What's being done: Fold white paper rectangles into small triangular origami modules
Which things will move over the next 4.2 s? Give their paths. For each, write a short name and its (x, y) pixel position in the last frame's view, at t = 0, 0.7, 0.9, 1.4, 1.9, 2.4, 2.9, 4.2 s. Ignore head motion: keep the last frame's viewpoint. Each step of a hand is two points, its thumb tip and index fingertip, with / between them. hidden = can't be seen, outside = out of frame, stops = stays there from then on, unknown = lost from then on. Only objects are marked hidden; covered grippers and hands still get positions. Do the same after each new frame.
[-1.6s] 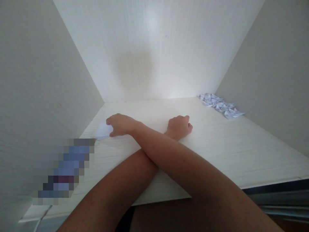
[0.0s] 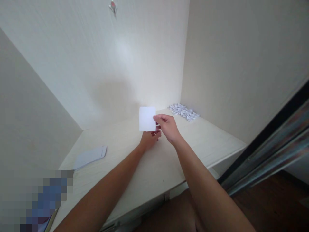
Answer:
small white paper sheet: (147, 119) (159, 126) (159, 126) (157, 141) (157, 131) (164, 132) (160, 132) (156, 134)
left hand: (163, 133)/(161, 129) (158, 135)/(157, 139) (158, 135)/(156, 139) (153, 132)/(150, 130) (148, 129)/(147, 129) (159, 138)/(159, 135) (154, 130)/(152, 132) (155, 131)/(151, 128)
right hand: (153, 116)/(152, 120) (162, 124)/(162, 127) (162, 124)/(163, 126) (156, 134)/(157, 135) (161, 124)/(162, 126) (160, 126)/(161, 126) (161, 123)/(162, 123) (157, 130)/(157, 126)

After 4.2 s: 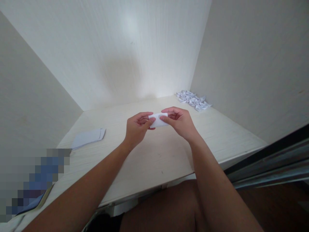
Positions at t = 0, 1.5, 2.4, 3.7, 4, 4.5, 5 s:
right hand: (160, 117)/(161, 113) (162, 115)/(163, 112) (162, 115)/(163, 112) (160, 119)/(160, 121) (159, 121)/(160, 125) (158, 119)/(159, 123) (159, 116)/(162, 121)

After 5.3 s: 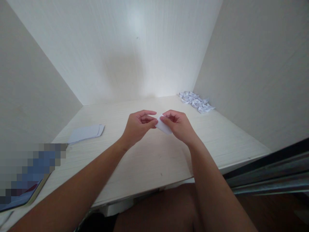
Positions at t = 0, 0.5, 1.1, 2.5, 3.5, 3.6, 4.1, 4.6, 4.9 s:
small white paper sheet: (164, 125) (165, 123) (165, 125) (163, 128) (164, 124) (165, 124) (169, 120) (164, 126) (164, 127)
left hand: (160, 121)/(157, 114) (161, 120)/(156, 113) (161, 122)/(155, 112) (161, 121)/(155, 111) (162, 125)/(159, 116) (162, 126)/(160, 117) (155, 129)/(158, 123) (166, 129)/(163, 121) (167, 129)/(164, 119)
right hand: (160, 117)/(161, 121) (161, 116)/(163, 120) (160, 117)/(161, 121) (160, 118)/(159, 121) (162, 116)/(162, 118) (163, 115)/(163, 118) (169, 111)/(168, 115) (165, 121)/(168, 118) (165, 122)/(169, 119)

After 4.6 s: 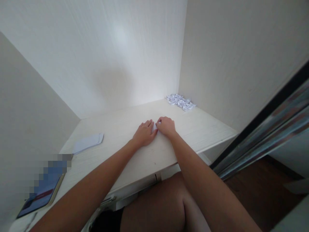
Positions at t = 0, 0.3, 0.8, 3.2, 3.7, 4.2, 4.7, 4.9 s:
small white paper sheet: (155, 127) (156, 127) (156, 128) (156, 129) (156, 129) (159, 132) (161, 129) (162, 128)
left hand: (157, 129)/(154, 122) (158, 129)/(155, 121) (161, 129)/(155, 121) (156, 132)/(155, 121) (156, 133)/(156, 121) (162, 143)/(163, 127) (159, 134)/(159, 130) (160, 135)/(159, 130)

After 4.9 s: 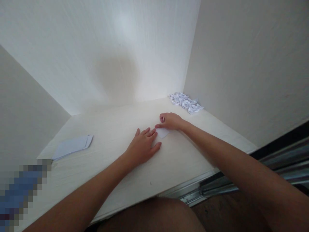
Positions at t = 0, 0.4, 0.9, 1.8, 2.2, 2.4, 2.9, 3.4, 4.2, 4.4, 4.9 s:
small white paper sheet: (162, 132) (162, 132) (161, 135) (158, 139) (153, 127) (154, 122) (153, 126) (151, 126) (146, 118) stops
left hand: (159, 143)/(159, 135) (158, 144)/(159, 134) (159, 143)/(158, 136) (156, 144)/(148, 120) (148, 129)/(140, 119) (149, 131)/(145, 119) (150, 132)/(150, 127) (149, 131)/(149, 130) (143, 125)/(144, 123) (143, 126)/(145, 124) (142, 124)/(142, 120)
right hand: (155, 126)/(162, 123) (165, 133)/(163, 123) (160, 135)/(154, 124) (160, 145)/(156, 136) (150, 125)/(153, 125) (151, 118)/(154, 120) (148, 124)/(151, 126) (148, 127)/(149, 126) (146, 121)/(150, 125) stops

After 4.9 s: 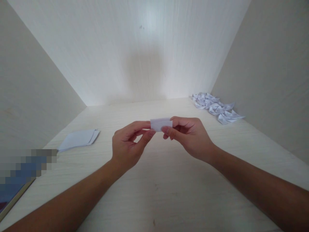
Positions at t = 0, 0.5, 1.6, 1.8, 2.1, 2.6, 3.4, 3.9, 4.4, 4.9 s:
small white paper sheet: (161, 124) (160, 125) (160, 128) (160, 129) (161, 129) (161, 130) (161, 131) (161, 134) (164, 136) (163, 129)
left hand: (154, 131)/(154, 125) (154, 128)/(153, 121) (155, 128)/(154, 123) (155, 128)/(154, 122) (155, 128)/(155, 124) (156, 128)/(155, 125) (158, 130)/(156, 126) (158, 131)/(157, 128) (160, 138)/(160, 130) (160, 135)/(159, 133)
right hand: (160, 128)/(166, 136) (160, 127)/(163, 129) (161, 127)/(163, 122) (162, 127)/(163, 122) (161, 126)/(164, 123) (160, 128)/(163, 124) (160, 129)/(161, 125) (160, 131)/(159, 129) (163, 133)/(164, 138) (165, 125)/(167, 131)

